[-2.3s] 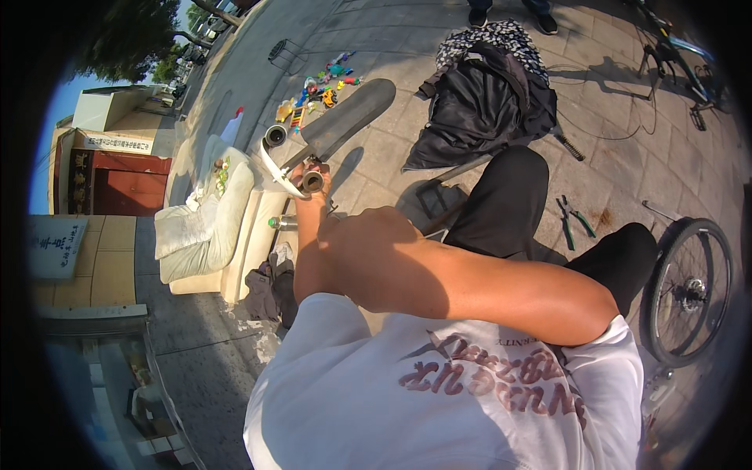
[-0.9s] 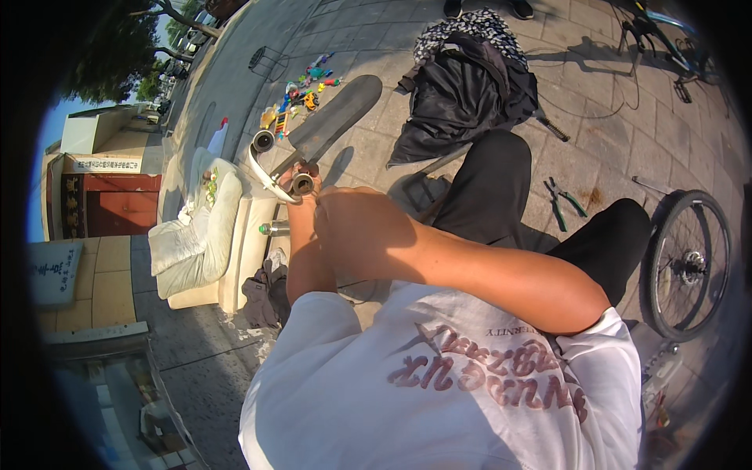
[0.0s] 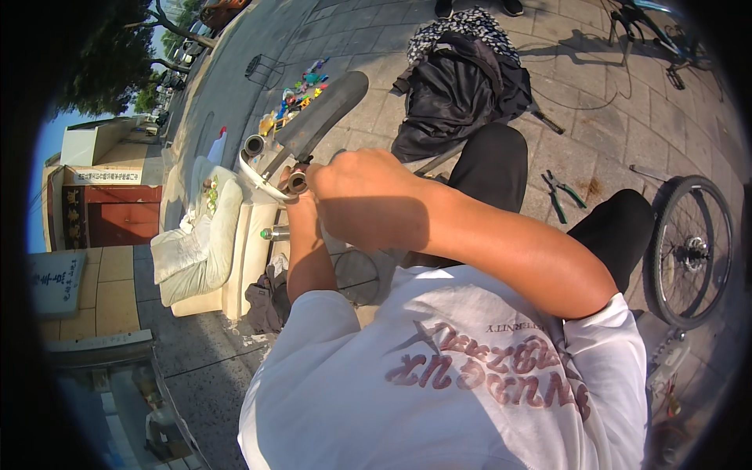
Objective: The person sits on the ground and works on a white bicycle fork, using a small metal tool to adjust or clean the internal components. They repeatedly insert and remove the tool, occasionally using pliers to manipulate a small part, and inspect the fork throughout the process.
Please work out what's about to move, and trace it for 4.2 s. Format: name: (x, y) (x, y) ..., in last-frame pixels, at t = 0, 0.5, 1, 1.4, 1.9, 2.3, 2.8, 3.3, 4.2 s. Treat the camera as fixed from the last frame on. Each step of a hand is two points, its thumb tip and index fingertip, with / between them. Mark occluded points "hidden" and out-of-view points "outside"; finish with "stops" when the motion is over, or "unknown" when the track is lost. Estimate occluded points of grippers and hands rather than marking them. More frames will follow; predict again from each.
white bicycle fork with black mudguard: (275, 167) (278, 168) (282, 170) (290, 168) (276, 150) (271, 153) (273, 152) (274, 149) (254, 138)
left hand: (288, 164)/(293, 167) (293, 163)/(298, 165) (296, 163)/(300, 163) (296, 161)/(301, 160) (296, 152)/(299, 150) (291, 154)/(292, 159) (284, 155)/(287, 154) stops
right hand: (345, 210)/(332, 187) (339, 211)/(330, 191) (344, 216)/(338, 212) (347, 240)/(339, 237) (353, 210)/(363, 214) (351, 215)/(362, 219) (352, 236)/(354, 221) (349, 195)/(356, 196) (337, 190)/(321, 179)

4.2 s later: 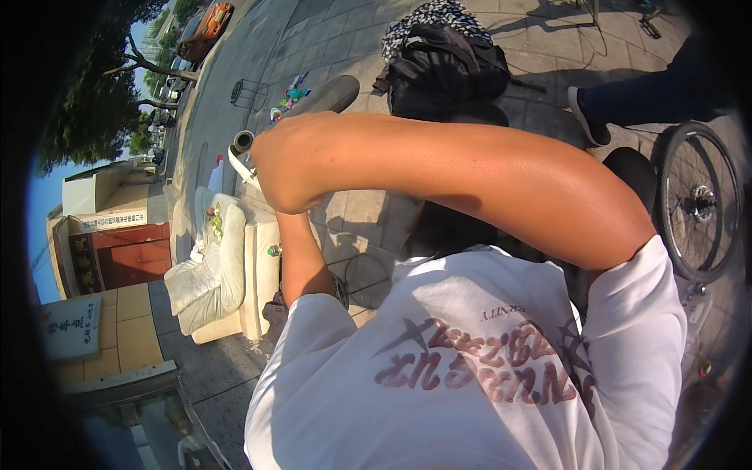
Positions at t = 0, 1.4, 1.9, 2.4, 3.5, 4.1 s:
white bicycle fork with black mudguard: (243, 160) (242, 162) (265, 157) (271, 151) (273, 149) (254, 144)
long bent metal wire: hidden hidden hidden hidden (335, 189) (336, 161)
left hand: (276, 166)/(281, 164) (277, 155)/(282, 153) (276, 158)/(280, 157) (276, 159)/(280, 157) (278, 153)/(285, 150) (272, 134)/(274, 139)
right hand: (311, 190)/(297, 184) (288, 183)/(292, 181) (343, 237)/(329, 212) (355, 266)/(353, 252) (358, 207)/(375, 218) (368, 182)/(375, 199)

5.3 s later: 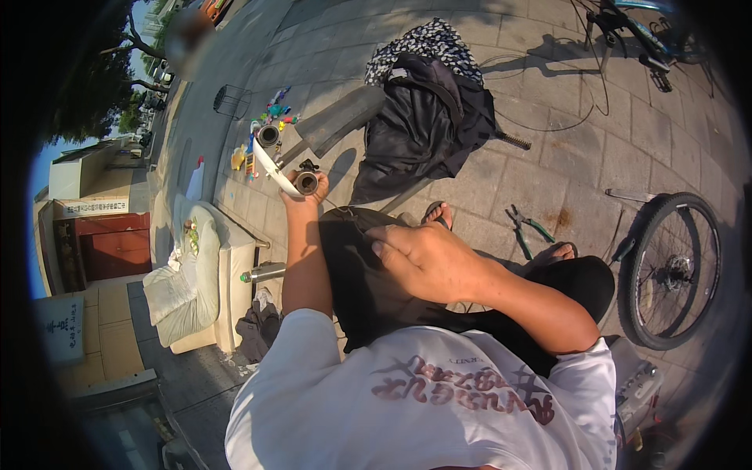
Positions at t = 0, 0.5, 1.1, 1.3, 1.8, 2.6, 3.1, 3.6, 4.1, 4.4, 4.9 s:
white bicycle fork with black mudguard: (286, 161) (320, 142) (359, 133) (362, 131) (283, 184) (267, 269) (277, 272) (293, 271) (303, 265) (307, 262) (308, 259)
long bent metal wire: (348, 215) (355, 205) (386, 152) (395, 153) (302, 256) (261, 359) (265, 350) (288, 338) (317, 285) (331, 273) (338, 258)
left hand: (291, 168)/(294, 177) (281, 159)/(298, 155) (323, 116)/(330, 121) (321, 110)/(330, 111) (234, 180)/(239, 177) (222, 271)/(228, 267) (236, 273)/(242, 267) (255, 275)/(256, 267) (266, 271)/(269, 263) (268, 267)/(272, 260) (271, 267)/(276, 259)
right hand: (381, 253)/(381, 246) (380, 237)/(373, 227) (405, 181)/(413, 198) (410, 172)/(416, 192) (338, 272)/(330, 263) (316, 386)/(303, 372) (312, 371)/(306, 363) (345, 362)/(343, 350) (440, 325)/(433, 309) (449, 311)/(439, 297) (463, 304)/(451, 287)

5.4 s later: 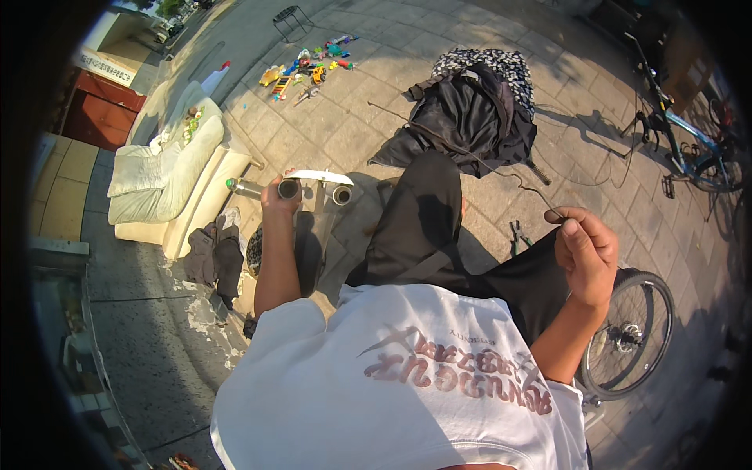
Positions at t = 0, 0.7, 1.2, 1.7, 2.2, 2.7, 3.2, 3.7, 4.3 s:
long bent metal wire: (463, 152) (471, 147) (471, 142) (478, 141) (483, 142) (479, 137) (476, 132) stops
right hand: (569, 221)/(550, 212) (573, 213)/(556, 206) (568, 207)/(551, 201) (573, 208)/(555, 202) (571, 208)/(554, 202) (574, 200)/(557, 194) (572, 194)/(555, 191) (569, 196)/(553, 192) (566, 199)/(550, 194)

